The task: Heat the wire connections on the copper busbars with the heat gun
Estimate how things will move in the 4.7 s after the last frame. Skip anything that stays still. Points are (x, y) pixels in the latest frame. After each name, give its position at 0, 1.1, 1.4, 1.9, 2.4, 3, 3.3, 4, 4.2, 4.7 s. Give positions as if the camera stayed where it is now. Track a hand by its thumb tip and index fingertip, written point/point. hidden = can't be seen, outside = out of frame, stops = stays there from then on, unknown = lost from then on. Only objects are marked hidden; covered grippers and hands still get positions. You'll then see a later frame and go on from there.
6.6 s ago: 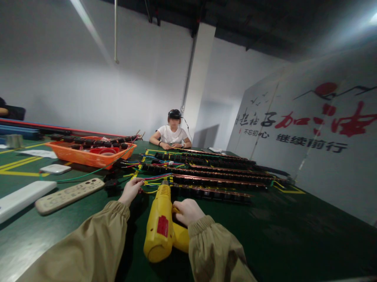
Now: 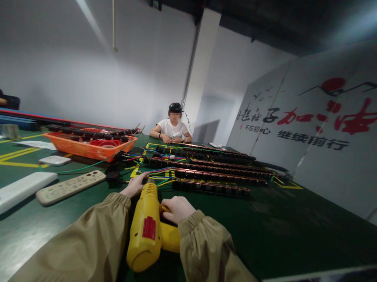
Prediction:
yellow heat gun: (147, 227) (145, 220) (145, 218) (144, 218) (157, 217) (170, 218) (176, 217) (176, 217) (176, 217) (176, 222)
left hand: (150, 185)/(150, 173) (151, 172)/(149, 173) stops
right hand: (162, 214)/(166, 209) (158, 206)/(163, 201) (159, 206)/(163, 201) (159, 207)/(163, 201) (169, 207)/(172, 202) (181, 208)/(185, 204) (186, 208)/(190, 206) (187, 208)/(190, 205) (187, 208)/(190, 205) (186, 211)/(189, 207)

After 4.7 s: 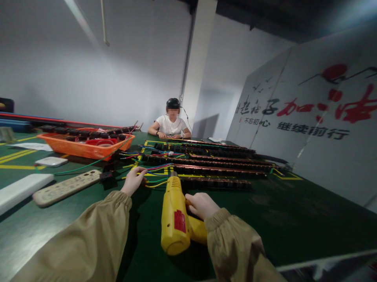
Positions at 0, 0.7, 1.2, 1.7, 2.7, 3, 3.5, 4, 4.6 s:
yellow heat gun: (176, 218) (174, 218) (159, 216) (143, 214) (168, 214) (176, 216) (175, 217) (171, 218) (151, 216)
right hand: (185, 206)/(189, 203) (183, 207)/(186, 203) (171, 205)/(174, 201) (157, 203)/(160, 198) (178, 205)/(182, 201) (185, 205)/(189, 203) (186, 206)/(189, 202) (182, 206)/(186, 202) (164, 205)/(168, 200)

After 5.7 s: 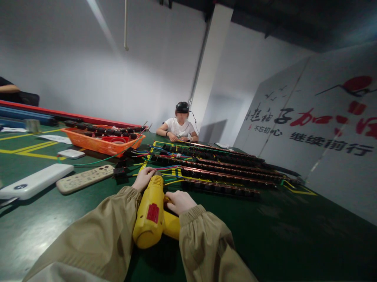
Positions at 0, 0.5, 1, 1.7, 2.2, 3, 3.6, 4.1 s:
yellow heat gun: (151, 213) (165, 214) (179, 216) (181, 217) (167, 215) (149, 212) (148, 213) (167, 213)
right hand: (165, 205)/(169, 201) (176, 205)/(180, 203) (190, 208)/(194, 206) (194, 208)/(197, 206) (180, 206)/(184, 202) (165, 203)/(168, 199) (165, 203)/(169, 199) (181, 205)/(184, 201)

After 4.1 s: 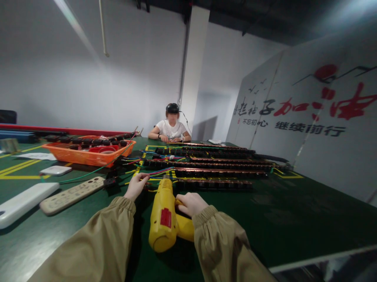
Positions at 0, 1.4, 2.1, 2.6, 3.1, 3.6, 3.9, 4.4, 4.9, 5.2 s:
yellow heat gun: (164, 217) (169, 218) (146, 221) (149, 224) (155, 221) (163, 219) stops
short copper busbar with yellow and green wires: (214, 185) (214, 185) (214, 185) (214, 185) (214, 185) (214, 185) (207, 181) (208, 177) (210, 174) (211, 170)
long copper busbar with red, blue and green wires: (221, 173) (221, 173) (221, 173) (221, 173) (223, 173) (230, 165) (235, 158) (236, 167) (236, 172) (229, 173)
left hand: (151, 176)/(150, 177) (150, 176)/(148, 176) (148, 173)/(149, 176) (154, 174)/(154, 176) (165, 179)/(162, 175) unknown
right hand: (176, 207)/(180, 203) (181, 208)/(184, 203) (161, 210)/(165, 205) (164, 214)/(169, 210) (172, 214)/(180, 209) (202, 192)/(215, 181) (200, 188)/(210, 179) (183, 195)/(181, 183) (186, 188)/(187, 180) (181, 192)/(181, 189)

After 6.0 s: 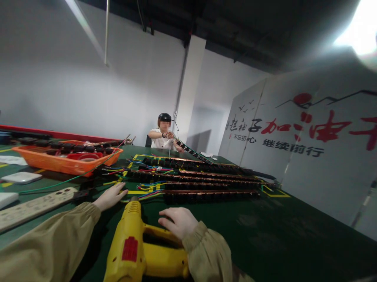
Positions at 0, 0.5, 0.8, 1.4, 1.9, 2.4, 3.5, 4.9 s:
yellow heat gun: (130, 244) (129, 250) (131, 249) (110, 266) (117, 263) (124, 262) (161, 237) (112, 260)
left hand: (129, 189)/(128, 184) (117, 200)/(118, 202) (117, 201)/(115, 203) (118, 199)/(112, 208) (118, 200)/(110, 210) (118, 201)/(106, 209) (118, 202)/(105, 210) (117, 198)/(112, 206)
right hand: (160, 222)/(159, 214) outside/(155, 243) outside/(153, 242) outside/(138, 257) outside/(148, 257) outside/(156, 258) (181, 256)/(186, 244) outside/(146, 256)

